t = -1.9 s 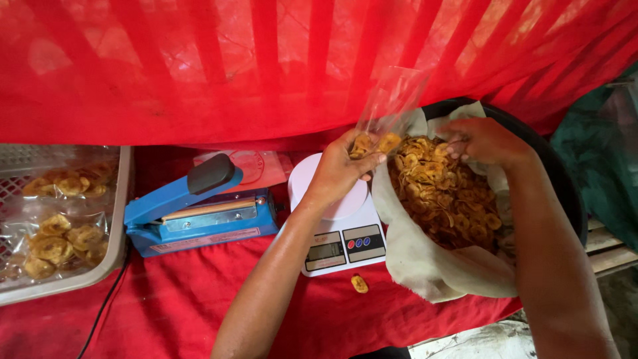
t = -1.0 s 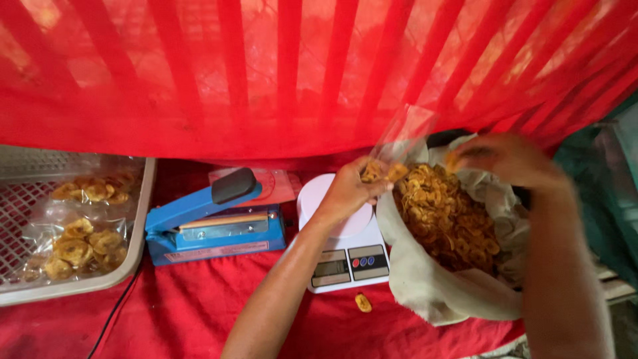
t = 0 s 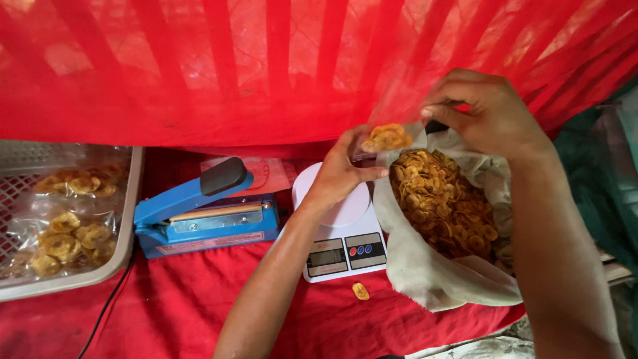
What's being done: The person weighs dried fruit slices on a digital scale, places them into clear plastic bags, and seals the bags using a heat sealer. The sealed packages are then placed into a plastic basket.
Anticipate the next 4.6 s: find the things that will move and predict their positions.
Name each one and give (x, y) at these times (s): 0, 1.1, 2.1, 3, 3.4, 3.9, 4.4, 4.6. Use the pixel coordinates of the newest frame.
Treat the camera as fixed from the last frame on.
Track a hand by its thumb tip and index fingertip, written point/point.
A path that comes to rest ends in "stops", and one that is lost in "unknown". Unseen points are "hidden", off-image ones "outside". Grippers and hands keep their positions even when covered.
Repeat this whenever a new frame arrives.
clear plastic bag of banana chips: (396, 122) (386, 130) (402, 113) (375, 124) (393, 141) (392, 140) (403, 115) (389, 134)
dried banana slice: hidden hidden hidden hidden (463, 107) (392, 153) hidden hidden
left hand: (388, 171)/(372, 126) (382, 166)/(378, 146) (383, 172)/(358, 124) (381, 164)/(378, 147) (391, 182)/(390, 161) (390, 180)/(389, 157) (385, 159)/(343, 107) (389, 168)/(378, 127)
right hand: (423, 115)/(423, 107) (438, 155)/(434, 155) (439, 98)/(440, 92) (415, 190)/(418, 177) (471, 100)/(472, 100) (434, 134)/(425, 127) (439, 113)/(432, 106) (420, 122)/(416, 118)

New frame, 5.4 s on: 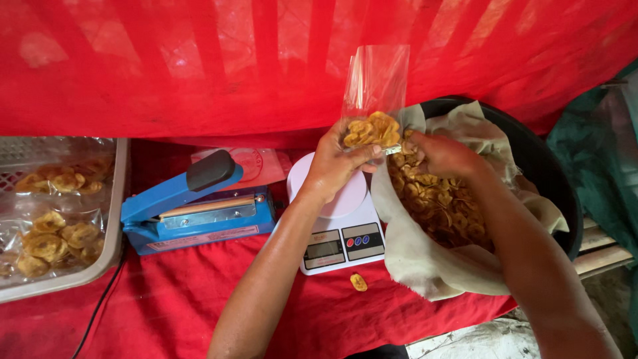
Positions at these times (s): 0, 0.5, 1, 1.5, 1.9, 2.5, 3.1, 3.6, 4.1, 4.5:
clear plastic bag of banana chips: (375, 106) (378, 108) (381, 111) (379, 110) (393, 126) (396, 134) (391, 133) stops
left hand: (377, 149)/(371, 125) (378, 150)/(372, 127) (379, 152)/(374, 128) (378, 153)/(373, 128) (383, 165)/(383, 137) (394, 172)/(390, 134) (391, 159)/(386, 137) stops
right hand: (416, 172)/(412, 147) (413, 154)/(413, 144) (421, 162)/(421, 154) (431, 145)/(430, 141) (483, 64)/(490, 61) (424, 109)/(423, 107) (435, 218)/(430, 159) (455, 187)/(454, 162) (442, 198)/(431, 188) (433, 189)/(424, 184)

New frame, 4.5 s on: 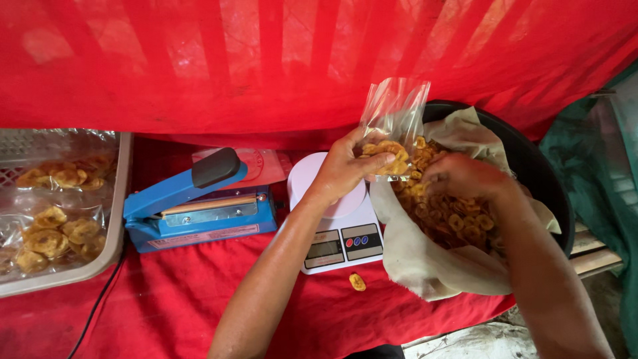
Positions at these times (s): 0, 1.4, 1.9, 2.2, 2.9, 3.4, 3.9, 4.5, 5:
clear plastic bag of banana chips: (391, 133) (345, 126) (327, 181) (329, 176) (329, 176) (322, 168) (344, 169) stops
left hand: (391, 157)/(387, 139) (301, 95)/(299, 90) (310, 104)/(312, 96) (324, 108)/(325, 100) (338, 119)/(335, 103) (357, 170)/(361, 162) (343, 145)/(343, 137) (348, 140)/(346, 136) (350, 142)/(347, 137)
right hand: (431, 191)/(423, 185) (368, 119)/(370, 114) (357, 212)/(339, 217) (377, 201)/(355, 207) (368, 176)/(359, 166) (396, 164)/(393, 158) (377, 250)/(375, 253) (382, 251)/(386, 254) (368, 233)/(361, 234)

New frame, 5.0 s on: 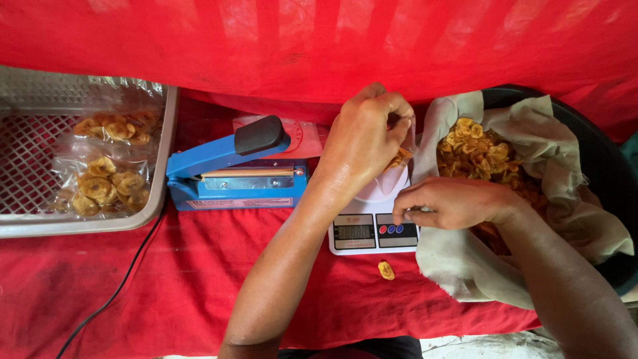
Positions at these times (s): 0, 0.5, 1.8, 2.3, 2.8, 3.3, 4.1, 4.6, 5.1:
clear plastic bag of banana chips: (400, 155) (402, 153) (397, 160) (395, 169) (390, 168) (382, 181) stops
left hand: (406, 121)/(404, 115) (402, 122)/(402, 118) (399, 120)/(398, 121) (395, 139)/(397, 137) (389, 144)/(394, 136) (400, 129)/(411, 110) (408, 128)/(410, 115) stops
right hand: (409, 223)/(400, 223) (447, 154)/(444, 145) (481, 197)/(489, 189) (460, 171)/(470, 150) (405, 203)/(398, 170) (411, 207)/(401, 191) (457, 143)/(469, 134) (502, 171)/(501, 158) (491, 175)/(488, 151)

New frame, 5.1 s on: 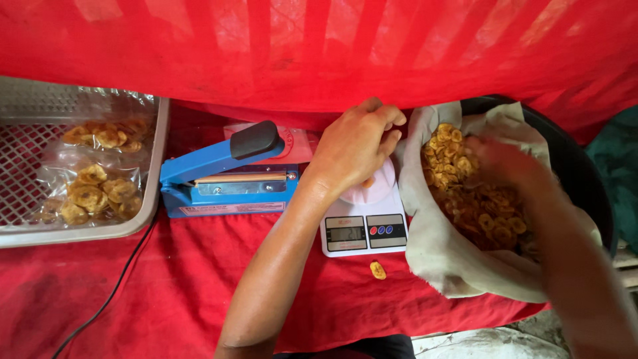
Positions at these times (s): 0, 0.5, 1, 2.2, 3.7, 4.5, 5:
left hand: (397, 134)/(398, 120) (397, 135)/(399, 122) (396, 133)/(398, 121) (365, 206)/(373, 157) (393, 171)/(378, 152) (364, 151)/(366, 131) (366, 140)/(367, 124)
right hand: (473, 175)/(469, 153) (482, 153)/(482, 128) (458, 175)/(461, 171) (452, 177)/(453, 169) (465, 170)/(461, 172) (386, 227)/(385, 218) (392, 206)/(395, 197)

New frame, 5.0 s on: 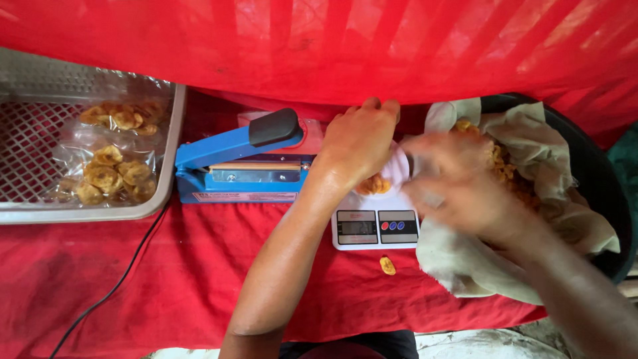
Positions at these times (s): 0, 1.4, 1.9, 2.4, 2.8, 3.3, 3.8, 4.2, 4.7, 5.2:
clear plastic bag of banana chips: (378, 181) (378, 181) (383, 181) (453, 103) (440, 95) (437, 117) (427, 107) (428, 105) (437, 93) (439, 109)
left hand: (384, 133)/(386, 117) (395, 140)/(389, 125) (398, 121)/(408, 103) (418, 102)/(404, 52) (421, 151)/(419, 86) (423, 153)/(426, 116) (418, 146)/(398, 73) (424, 140)/(423, 115) (421, 120)/(417, 83) (428, 149)/(433, 111)
right hand: (409, 201)/(413, 193) (480, 154)/(477, 151) (413, 195)/(399, 184) (500, 86)/(499, 83) (486, 76)/(487, 76) (478, 101)/(476, 83) (462, 75)/(464, 69) (460, 98)/(459, 77) (471, 79)/(475, 74) (460, 68)/(464, 66)

